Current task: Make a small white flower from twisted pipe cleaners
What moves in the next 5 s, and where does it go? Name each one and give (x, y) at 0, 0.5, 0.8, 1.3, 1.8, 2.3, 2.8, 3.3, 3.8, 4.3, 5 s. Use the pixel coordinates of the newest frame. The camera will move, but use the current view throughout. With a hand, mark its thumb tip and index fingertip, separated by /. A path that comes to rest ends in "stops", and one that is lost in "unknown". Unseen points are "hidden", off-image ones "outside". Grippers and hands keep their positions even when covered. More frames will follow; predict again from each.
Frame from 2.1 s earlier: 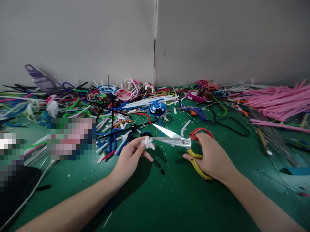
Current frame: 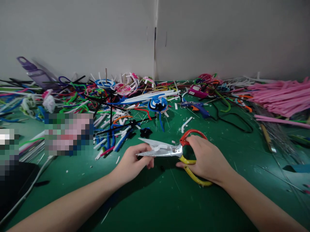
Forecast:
scissors with red and yellow handles: (181, 151) (180, 150) (180, 152) (181, 152) (182, 152) (181, 150) (180, 153) (189, 142) (187, 140) (186, 138) (186, 137)
left hand: (151, 157)/(151, 162) (154, 153)/(154, 159) (153, 154)/(154, 160) (153, 154)/(154, 160) (152, 153)/(154, 158) (152, 151)/(154, 158) (155, 154)/(156, 163) (152, 149)/(149, 161) stops
right hand: (178, 160)/(187, 147) (176, 163)/(188, 150) (178, 162)/(189, 151) (185, 160)/(188, 148) (185, 159)/(191, 150) (181, 158)/(187, 149) (177, 159)/(188, 152) (186, 148)/(199, 146) (189, 150)/(191, 143) (191, 146)/(192, 136) (194, 142)/(192, 134)

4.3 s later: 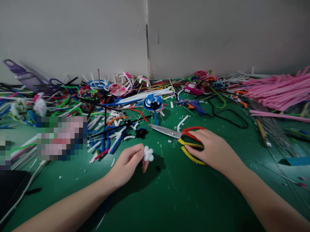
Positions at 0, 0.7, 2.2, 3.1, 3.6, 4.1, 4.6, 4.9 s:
left hand: (146, 149)/(145, 165) (147, 150)/(146, 165) (151, 153)/(147, 165) (152, 157)/(147, 170) (151, 157)/(146, 169) stops
right hand: (187, 145)/(188, 134) (189, 141)/(188, 133) (152, 154)/(150, 158) (152, 158)/(151, 162) (148, 163)/(152, 160) (150, 160)/(152, 159) (153, 158)/(155, 161) (151, 160)/(151, 159)

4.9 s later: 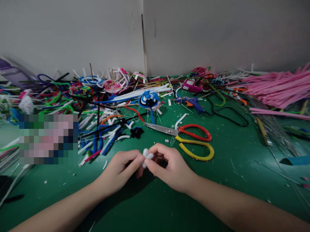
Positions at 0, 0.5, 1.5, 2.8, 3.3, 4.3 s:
left hand: (144, 157)/(141, 174) (144, 159)/(141, 177) (144, 157)/(140, 175) (144, 156)/(139, 176) (145, 157)/(139, 176) (143, 154)/(143, 162)
right hand: (145, 163)/(146, 161) (147, 164)/(146, 160) (145, 161)/(145, 159) (146, 160)/(149, 165) (145, 165)/(149, 169) (148, 156)/(148, 160)

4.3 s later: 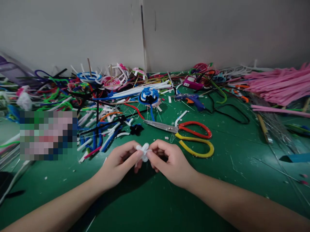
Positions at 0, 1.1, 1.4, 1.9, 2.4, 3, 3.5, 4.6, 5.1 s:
small white pipe cleaner flower: (143, 152) (143, 154) (143, 155) (143, 155) (143, 156) (144, 154) (144, 156) (147, 158) (147, 158)
left hand: (143, 150)/(142, 159) (141, 149)/(140, 162) (143, 151)/(142, 161) (143, 152)/(141, 163) (143, 153)/(140, 166) (143, 150)/(139, 166) (143, 153)/(139, 168) (145, 158)/(142, 174) (145, 160)/(142, 172)
right hand: (147, 153)/(147, 156) (146, 159)/(145, 163) (146, 160)/(145, 164) (147, 158)/(147, 162) (148, 158)/(147, 162) (147, 157)/(149, 162) (147, 160)/(153, 166) (145, 158)/(151, 166) (145, 157)/(150, 165)

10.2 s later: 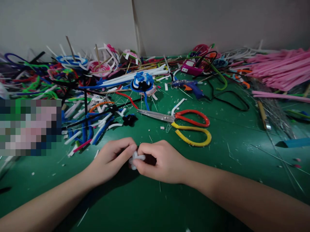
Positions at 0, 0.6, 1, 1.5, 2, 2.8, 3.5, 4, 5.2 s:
small white pipe cleaner flower: (136, 159) (135, 159) (136, 159) (136, 159) (138, 149) (138, 148) (139, 152) (140, 147) (140, 142)
left hand: (136, 145)/(133, 160) (137, 146)/(133, 160) (137, 146)/(132, 161) (136, 146)/(133, 159) (136, 145)/(137, 151) (136, 145)/(132, 156) (136, 147)/(137, 150) (136, 146)/(135, 152) (136, 143)/(136, 146)
right hand: (135, 163)/(146, 164) (135, 163)/(146, 164) (136, 163)/(146, 164) (136, 162)/(146, 164) (138, 152)/(144, 158) (136, 152)/(142, 157) (140, 159)/(144, 157) (141, 149)/(139, 148) (142, 142)/(136, 144)

